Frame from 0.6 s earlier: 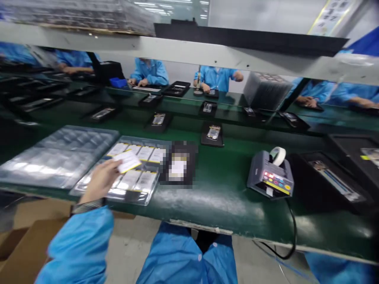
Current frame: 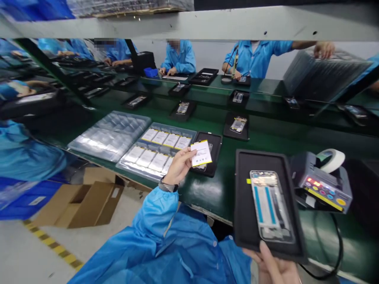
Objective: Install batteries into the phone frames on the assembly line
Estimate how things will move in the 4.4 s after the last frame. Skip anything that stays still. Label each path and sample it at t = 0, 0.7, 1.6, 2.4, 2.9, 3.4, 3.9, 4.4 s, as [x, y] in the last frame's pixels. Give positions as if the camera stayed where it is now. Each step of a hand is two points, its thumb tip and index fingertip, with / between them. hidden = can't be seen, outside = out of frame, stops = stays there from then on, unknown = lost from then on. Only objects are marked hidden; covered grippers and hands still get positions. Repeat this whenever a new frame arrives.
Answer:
phone frame with blue strips: [271, 206] [237, 190] [238, 191] [249, 193] [250, 201] [248, 205] [248, 207] [245, 204]
black tray: [266, 205] [239, 187] stops
white battery with yellow edges: [201, 153] [236, 192] [239, 193] [253, 197] [254, 202] [249, 202] [248, 204] [246, 202]
left hand: [199, 151]/[197, 152] [240, 191]/[231, 189] [236, 196]/[230, 188] [257, 191]/[252, 188] [259, 198]/[255, 192] [254, 200]/[251, 198] [253, 202]/[252, 200] [252, 199]/[252, 195]
right hand: [262, 243]/[265, 237] [259, 207]/[255, 208] [251, 201]/[247, 200] [264, 194]/[262, 191] [264, 196]/[261, 198] [260, 194]/[260, 195] [261, 195]/[259, 199] [259, 193]/[257, 197]

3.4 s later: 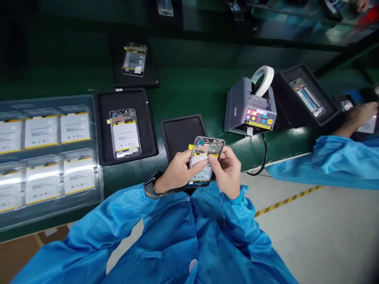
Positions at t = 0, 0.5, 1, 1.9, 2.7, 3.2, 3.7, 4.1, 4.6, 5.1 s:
phone frame with blue strips: [205, 162] [205, 164] [201, 164] [197, 167] [188, 156] [192, 148] [192, 142] stops
white battery with yellow edges: [203, 167] [201, 171] [198, 171] [195, 175] [189, 160] [193, 152] [194, 146] stops
small piece of white tape: hidden hidden hidden [251, 131] [253, 132] [252, 133] [210, 157] [202, 159] [200, 158] [202, 160]
left hand: [207, 162]/[205, 158] [206, 166]/[206, 161] [204, 164]/[204, 157] [201, 161]/[199, 162] [196, 143]/[193, 144] [194, 140]/[194, 140] [198, 151]/[192, 132] stops
right hand: [210, 155]/[211, 153] [211, 157]/[211, 159] [209, 156]/[209, 158] [202, 161]/[203, 163] [251, 130]/[252, 139] [252, 131]/[253, 137] [210, 158]/[212, 161] [203, 158]/[206, 161] [202, 157]/[205, 160] [207, 154]/[213, 147]

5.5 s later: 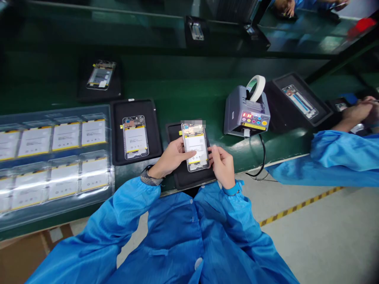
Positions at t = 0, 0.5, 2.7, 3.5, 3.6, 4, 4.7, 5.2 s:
phone frame with blue strips: [195, 146] [156, 67] stops
black tray: [192, 155] [196, 154] [155, 71] stops
white battery with yellow edges: [196, 149] [155, 69] stops
phone frame with blue strips: [300, 101] [300, 101] [197, 156] [192, 153] [194, 153] [193, 153] [198, 153] [200, 151]
black tray: [301, 101] [301, 101] [204, 158] [198, 153] [200, 153] [199, 152] [199, 148] [199, 148]
white battery with yellow edges: hidden hidden [90, 132] [90, 132] [98, 135] [137, 149] [194, 154] [201, 154]
left hand: [200, 154]/[197, 140] [198, 181]/[192, 157] outside [98, 129]/[90, 139] unknown
right hand: [213, 146]/[208, 153] [241, 157]/[235, 160] [203, 185]/[204, 188] [212, 162]/[213, 161] [207, 157]/[208, 157] [206, 156]/[207, 156] [210, 156]/[208, 152] [210, 157]/[210, 155]

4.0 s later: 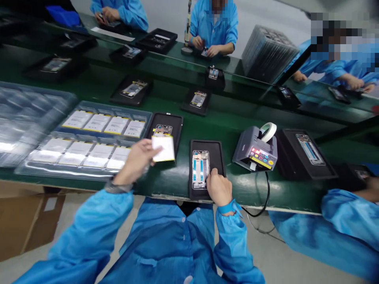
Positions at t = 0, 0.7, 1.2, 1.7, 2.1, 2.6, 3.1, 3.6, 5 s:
phone frame with blue strips: [201, 170] [206, 171] [208, 169] [213, 172] [227, 176] [224, 174] [225, 175] [226, 177] [210, 166]
white battery with yellow edges: [163, 148] [202, 169] [208, 171] [212, 174] [222, 180] [218, 182] [218, 183] [218, 185] [209, 168]
left hand: [165, 145]/[156, 146] [206, 169]/[200, 166] [204, 173]/[197, 167] [215, 171]/[213, 164] [228, 174]/[225, 172] [222, 176]/[221, 177] [221, 179]/[220, 180] [222, 180]/[220, 182] [218, 155]/[213, 159]
right hand: [211, 176]/[212, 176] [215, 177]/[214, 173] [215, 176]/[215, 176] [218, 179]/[219, 176] [230, 181]/[231, 178] [226, 179]/[227, 175] [225, 181]/[226, 176] [224, 184]/[226, 177] [256, 164]/[255, 173]

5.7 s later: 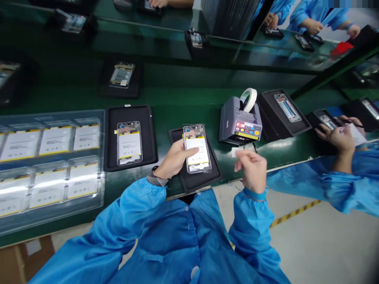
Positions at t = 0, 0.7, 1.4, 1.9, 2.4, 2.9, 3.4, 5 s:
phone frame with blue strips: [196, 148] [194, 145] [193, 145] [192, 146] [195, 146] [197, 151] [158, 78] [158, 78]
black tray: [194, 159] [194, 159] [194, 159] [194, 159] [194, 159] [194, 159] [201, 157] [157, 82]
white battery with yellow edges: [197, 151] [195, 148] [194, 148] [193, 149] [195, 149] [198, 155] [158, 80] [158, 80]
phone frame with blue strips: hidden hidden hidden [297, 113] [297, 113] [297, 113] [297, 113] [196, 160]
black tray: hidden hidden hidden [296, 115] [296, 115] [296, 115] [296, 115] [198, 164]
small piece of white tape: [235, 152] [203, 159] [203, 159] [203, 158] [203, 159] hidden hidden hidden
left hand: [203, 149]/[199, 140] [202, 148]/[195, 137] [201, 147]/[193, 136] [201, 148]/[193, 138] [202, 150]/[197, 137] [204, 155]/[199, 145] [196, 187]/[192, 163] unknown
right hand: [236, 152]/[235, 155] [205, 161]/[205, 164] [205, 160]/[206, 164] [204, 160]/[207, 163] [201, 155]/[204, 158] [206, 158]/[208, 155] [296, 149]/[292, 155] [199, 198]/[202, 192]

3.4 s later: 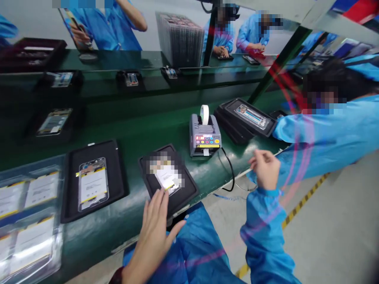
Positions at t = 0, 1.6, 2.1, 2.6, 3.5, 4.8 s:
black tray: [168, 179] [103, 121] stops
phone frame with blue strips: [252, 116] [167, 183] [165, 184] stops
black tray: [250, 118] [170, 186] [165, 187] stops
white battery with yellow edges: hidden [2, 202] [2, 202] [70, 196] [163, 189] [162, 187]
right hand: [254, 148]/[255, 154] [172, 224]/[180, 215] [183, 197]/[191, 201] [179, 186]/[180, 188] [181, 189]/[183, 192] [170, 183]/[173, 180]

